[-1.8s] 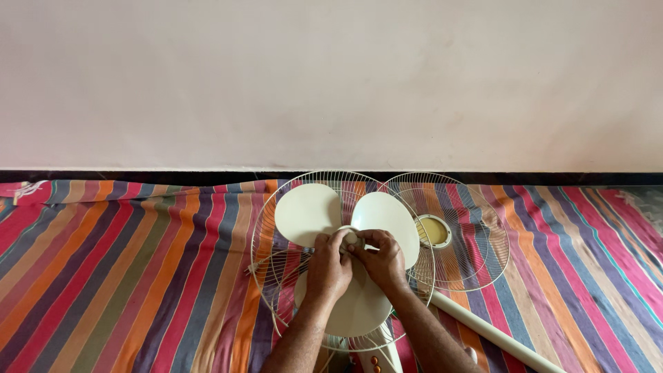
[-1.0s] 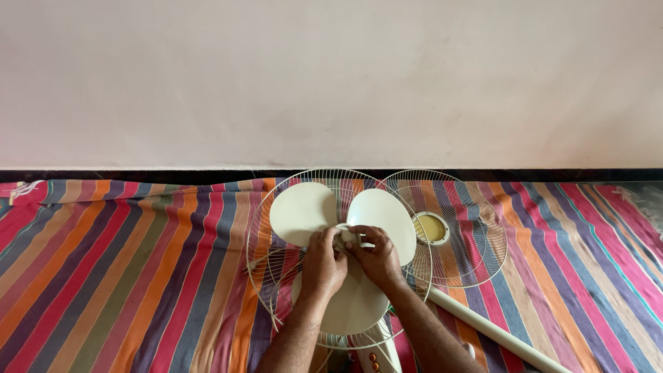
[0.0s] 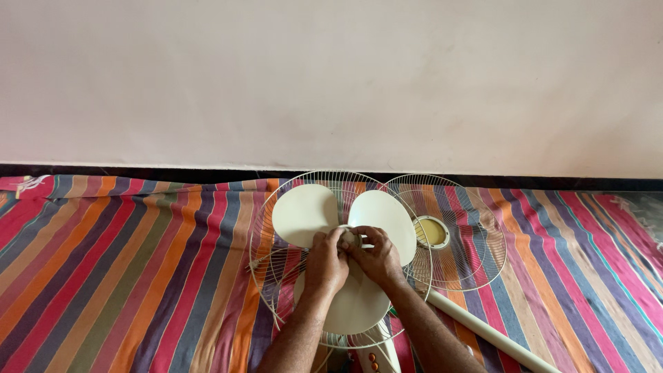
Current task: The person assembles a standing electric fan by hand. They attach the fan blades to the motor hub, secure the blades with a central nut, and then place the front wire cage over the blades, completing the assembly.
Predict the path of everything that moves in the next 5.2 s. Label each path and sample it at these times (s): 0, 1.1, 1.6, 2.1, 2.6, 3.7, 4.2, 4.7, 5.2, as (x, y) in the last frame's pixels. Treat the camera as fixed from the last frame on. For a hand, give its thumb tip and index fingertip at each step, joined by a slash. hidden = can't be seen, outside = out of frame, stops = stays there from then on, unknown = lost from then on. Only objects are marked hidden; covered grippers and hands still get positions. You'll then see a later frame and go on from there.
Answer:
white central blade nut: (348, 238) (347, 239) (331, 239) stops
front wire cage with yellow badge: (434, 232) (434, 232) (434, 232) (434, 232) (437, 231) (475, 225) (522, 223) (515, 214) (555, 167)
left hand: (341, 253)/(341, 228) (264, 256)/(269, 261) (249, 263)/(256, 263) (250, 262)/(257, 263) (250, 262)/(254, 266) (250, 260)/(253, 258) (248, 258)/(253, 259) (246, 262)/(254, 259) (243, 261)/(254, 263)
right hand: (350, 246)/(354, 233) (351, 244)/(354, 231) (426, 245)/(427, 238) (429, 268)/(436, 261) (407, 280)/(410, 275) (510, 249)/(514, 241) (587, 246)/(583, 241) (604, 248)/(597, 243) outside

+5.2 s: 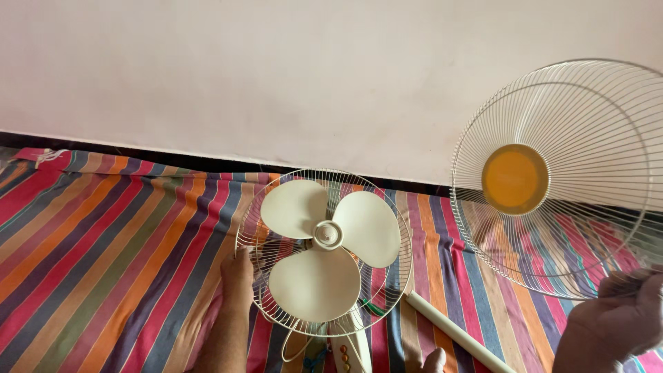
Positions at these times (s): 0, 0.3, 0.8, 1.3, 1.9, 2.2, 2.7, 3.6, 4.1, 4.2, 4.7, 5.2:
front wire cage with yellow badge: (539, 180) (522, 163) (384, 194) (336, 220) (335, 230) (336, 232) (330, 235) (320, 238) (322, 240) (325, 240) (331, 234) (330, 232)
left hand: (244, 246)/(254, 249) (237, 241)/(253, 250) (237, 243)/(254, 248) (238, 246)/(250, 248) (237, 247)/(251, 247) (236, 246)/(251, 245) (233, 235)/(241, 241) (305, 239)/(282, 208) (338, 237)/(329, 215) (300, 227)/(286, 203) (261, 228)/(255, 225) (260, 227)/(252, 225)
right hand: (661, 282)/(648, 278) (651, 278)/(633, 278) (488, 242)/(483, 236) (430, 247)/(422, 245) (426, 254)/(419, 253) (422, 252)/(416, 248) (420, 252)/(413, 251) (406, 252)/(396, 255) (411, 257)/(401, 262) (414, 255)/(404, 264) (417, 254)/(408, 259) (417, 251)/(407, 259)

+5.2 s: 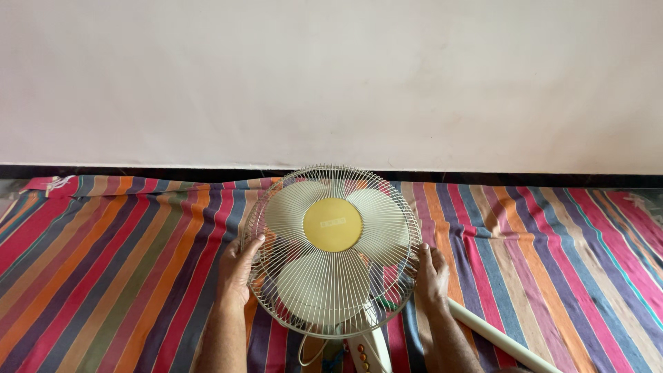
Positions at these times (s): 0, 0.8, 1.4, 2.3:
white fan head with blades and rear cage: (330, 254) (330, 253) (330, 251) (327, 219)
front wire cage with yellow badge: (333, 236) (334, 236) (333, 237) (331, 211)
left hand: (261, 237)/(255, 236) (263, 237)/(257, 233) (267, 238)/(256, 230) (255, 224)/(247, 213)
right hand: (425, 246)/(417, 256) (407, 244)/(420, 233) (404, 242)/(400, 241) (411, 230)/(411, 213)

